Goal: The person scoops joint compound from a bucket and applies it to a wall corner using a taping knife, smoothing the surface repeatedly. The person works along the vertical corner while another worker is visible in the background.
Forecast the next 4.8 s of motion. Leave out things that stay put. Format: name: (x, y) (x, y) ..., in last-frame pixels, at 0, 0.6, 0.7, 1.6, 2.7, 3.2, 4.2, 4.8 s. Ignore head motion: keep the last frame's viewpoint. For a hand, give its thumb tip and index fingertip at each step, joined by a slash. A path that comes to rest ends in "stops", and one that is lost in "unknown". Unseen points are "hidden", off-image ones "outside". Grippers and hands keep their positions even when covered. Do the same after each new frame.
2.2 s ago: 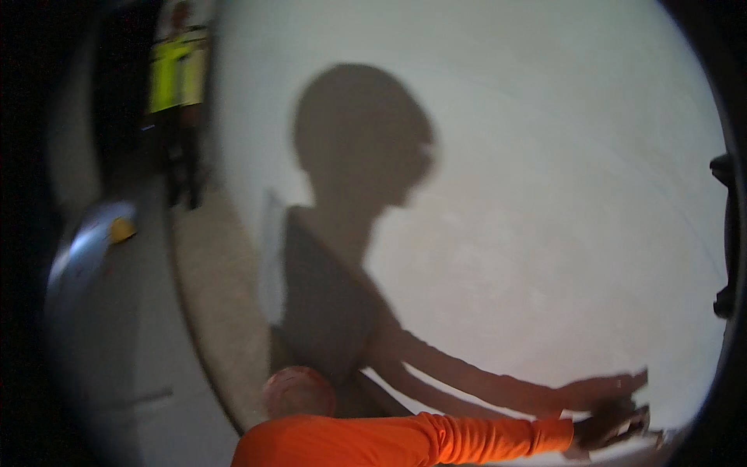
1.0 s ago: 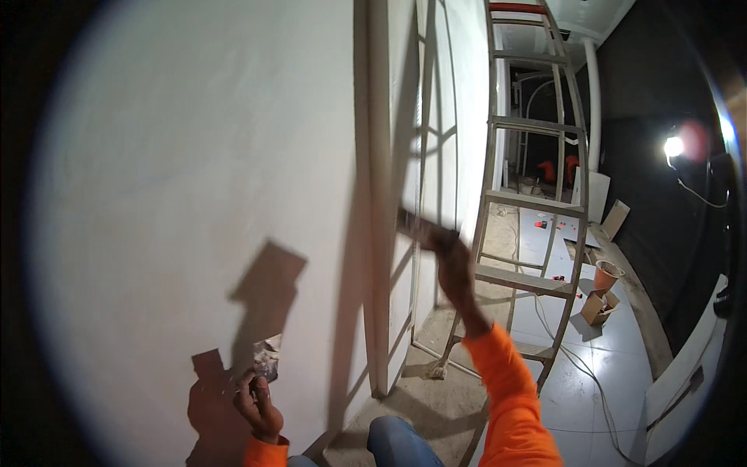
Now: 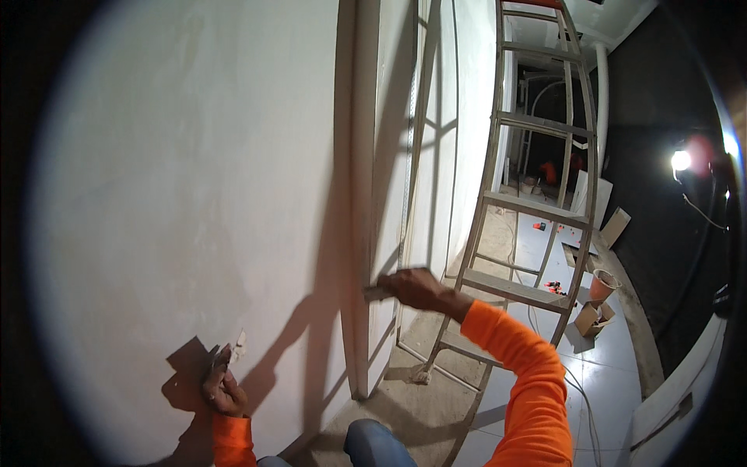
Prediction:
narrow metal putty knife: (232, 356) (297, 383) (283, 380) (284, 402) (299, 411) (268, 371) (255, 346) (256, 346)
wide metal taping blade: (378, 292) (330, 359) (335, 356) (313, 396) (331, 422) (375, 366) (377, 252) (383, 256)
left hand: (225, 373)/(225, 359) (285, 396)/(287, 384) (277, 398)/(274, 384) (273, 409)/(275, 400) (289, 423)/(286, 412) (256, 392)/(262, 384) (252, 371)/(250, 356) (252, 372)/(251, 356)
right hand: (389, 281)/(382, 274) (343, 358)/(338, 352) (352, 361)/(346, 355) (332, 401)/(322, 390) (344, 421)/(339, 417) (393, 372)/(388, 368) (390, 261)/(378, 246) (395, 264)/(379, 247)

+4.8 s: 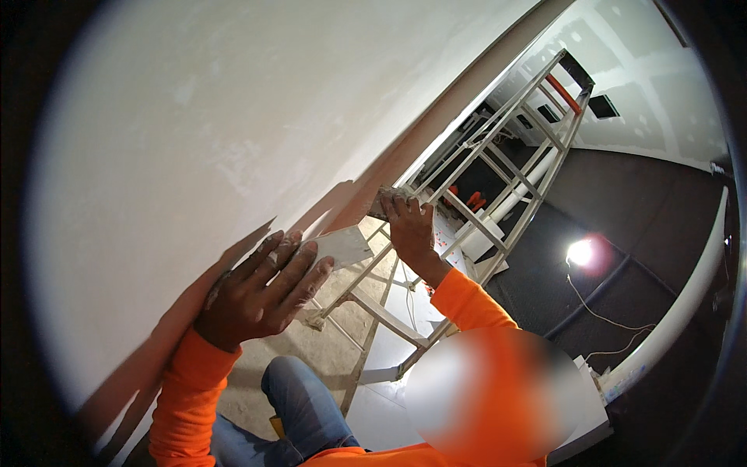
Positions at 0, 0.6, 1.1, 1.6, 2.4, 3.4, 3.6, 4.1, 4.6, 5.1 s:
narrow metal putty knife: (336, 249) (335, 251) (335, 250) (335, 252) (322, 253) (320, 319) (328, 316) (328, 311) (304, 274) (306, 278)
wide metal taping blade: (390, 203) (409, 157) (411, 154) (384, 184) (398, 246) (379, 286) (369, 296) (351, 331) (392, 206) (375, 205)
left hand: (307, 281)/(324, 259) (305, 280)/(324, 260) (303, 279)/(326, 259) (295, 280)/(323, 261) (299, 282)/(303, 255) (318, 337)/(311, 315) (327, 333)/(321, 313) (309, 333)/(320, 316) (270, 301)/(293, 283) (273, 308)/(300, 288)
right hand: (398, 214)/(390, 194) (414, 173)/(413, 152) (415, 168)/(415, 147) (384, 198)/(387, 176) (404, 257)/(404, 242) (388, 296)/(384, 294) (373, 309)/(368, 298) (367, 335)/(360, 334) (394, 226)/(386, 207) (374, 223)/(370, 201)

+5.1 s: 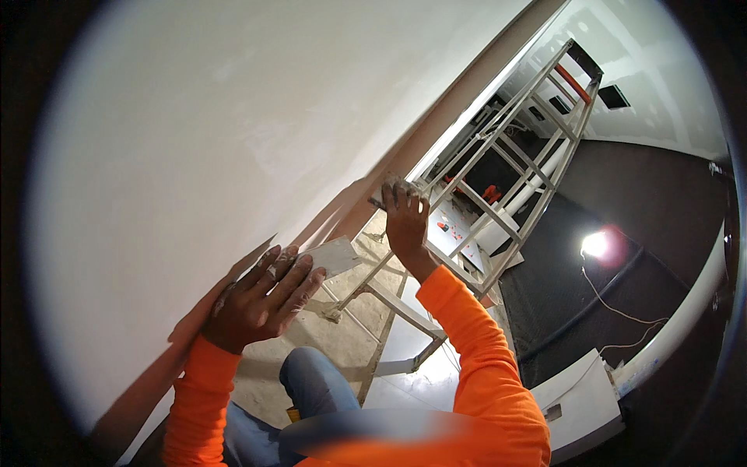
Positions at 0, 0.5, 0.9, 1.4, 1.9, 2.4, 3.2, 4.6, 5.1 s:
narrow metal putty knife: (326, 260) (326, 262) (325, 262) (325, 261) (326, 262) (326, 262) (326, 264) (317, 261) (299, 262)
wide metal taping blade: (391, 194) (386, 187) (390, 182) (403, 164) (408, 169) (386, 186) (429, 142) (360, 250) (455, 124)
left hand: (293, 290)/(320, 269) (290, 291)/(317, 271) (292, 292)/(318, 272) (296, 291)/(318, 272) (298, 293)/(316, 273) (298, 295)/(317, 275) (300, 301)/(315, 276) (285, 288)/(308, 273) (271, 284)/(292, 272)
right hand: (390, 212)/(386, 190) (386, 205)/(384, 183) (391, 202)/(390, 181) (406, 180)/(406, 154) (408, 185)/(411, 161) (391, 199)/(390, 177) (432, 158)/(432, 135) (364, 256)/(361, 243) (460, 126)/(457, 121)

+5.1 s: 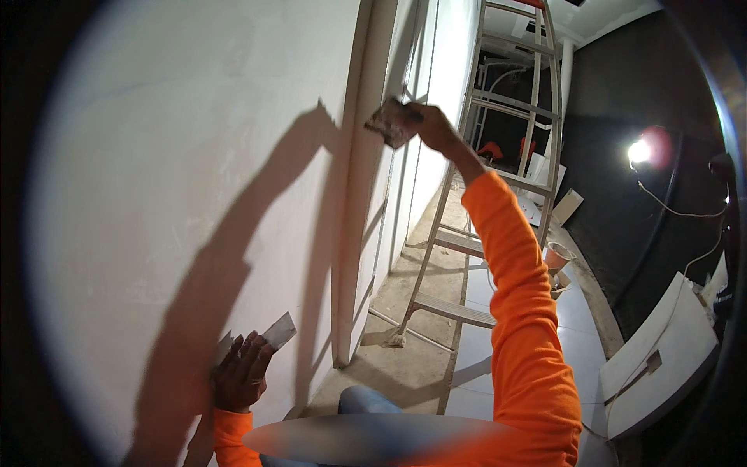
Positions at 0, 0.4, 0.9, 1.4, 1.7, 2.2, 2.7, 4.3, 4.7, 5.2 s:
narrow metal putty knife: (275, 335) (273, 336) (267, 339) (268, 344) (335, 356) (317, 374) hidden hidden outside (262, 456)
wide metal taping blade: (393, 121) (361, 292) (376, 157) (365, 305) (368, 313) (356, 357) (371, 362) (325, 388) (319, 392) (294, 437)
left hand: (259, 359)/(268, 347) (256, 359)/(265, 351) (254, 361)/(260, 349) (269, 362)/(266, 350) (332, 373)/(326, 359) (315, 390)/(308, 376) (317, 396)/(319, 379) outside outside outside
right hand: (399, 120)/(395, 117) (371, 280)/(365, 281) (383, 153)/(378, 146) (375, 307)/(369, 306) (382, 314)/(372, 309) (369, 356)/(365, 351) (385, 366)/(378, 365) (332, 389)/(328, 386) (326, 392)/(320, 390) (303, 429)/(294, 435)

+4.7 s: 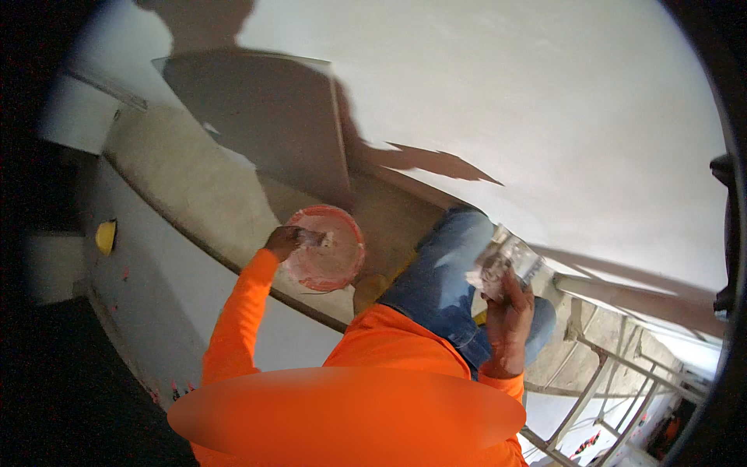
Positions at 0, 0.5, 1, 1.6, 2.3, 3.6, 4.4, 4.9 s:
narrow metal putty knife: (313, 238) (399, 217) (425, 206) (487, 236) (621, 278) (576, 293) stops
wide metal taping blade: (504, 265) (439, 248) (538, 260) (537, 282) (669, 378) (665, 333) (678, 329) (695, 330)
left hand: (303, 240)/(304, 237) (362, 234)/(371, 225) (401, 231)/(404, 207) (465, 254)/(476, 231) (593, 254)/(610, 268) (553, 268)/(570, 285) stops
right hand: (507, 276)/(506, 265) (453, 259)/(441, 245) (531, 272)/(526, 259) (546, 291)/(539, 284) (661, 383)/(671, 377) (652, 342)/(670, 326) (667, 338)/(686, 321) (683, 342)/(701, 328)

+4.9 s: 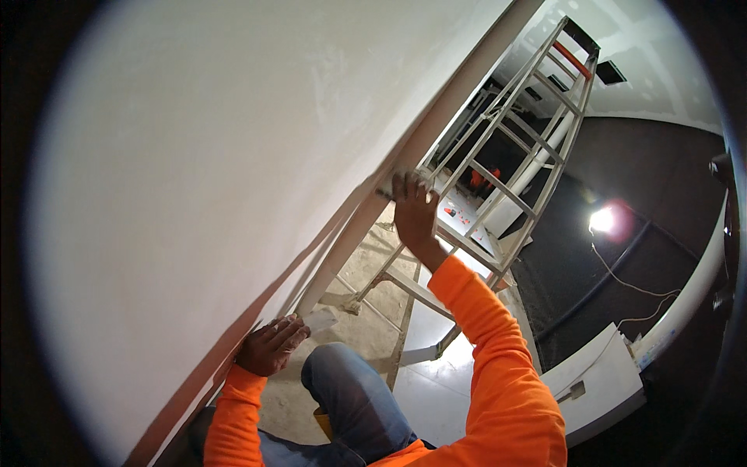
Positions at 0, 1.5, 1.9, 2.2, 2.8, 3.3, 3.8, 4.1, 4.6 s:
narrow metal putty knife: (316, 321) (317, 322) (317, 323) (313, 323) (303, 321) (339, 307) (325, 311) (329, 313) (306, 310)
wide metal taping blade: (399, 183) (390, 193) (354, 250) (435, 161) (351, 277) (378, 291) (370, 291) (353, 329) (402, 194)
left hand: (287, 339)/(306, 329) (287, 340)/(306, 331) (292, 337)/(305, 331) (286, 340)/(302, 331) (284, 336)/(291, 327) (331, 325)/(326, 310) (320, 331)/(314, 312) (310, 338)/(326, 323) (287, 329)/(300, 316)
right hand: (403, 199)/(401, 175) (392, 208)/(389, 185) (359, 261)/(351, 243) (445, 165)/(445, 161) (349, 281)/(346, 279) (381, 296)/(378, 292) (383, 302)/(382, 291) (370, 331)/(363, 331) (404, 213)/(403, 188)

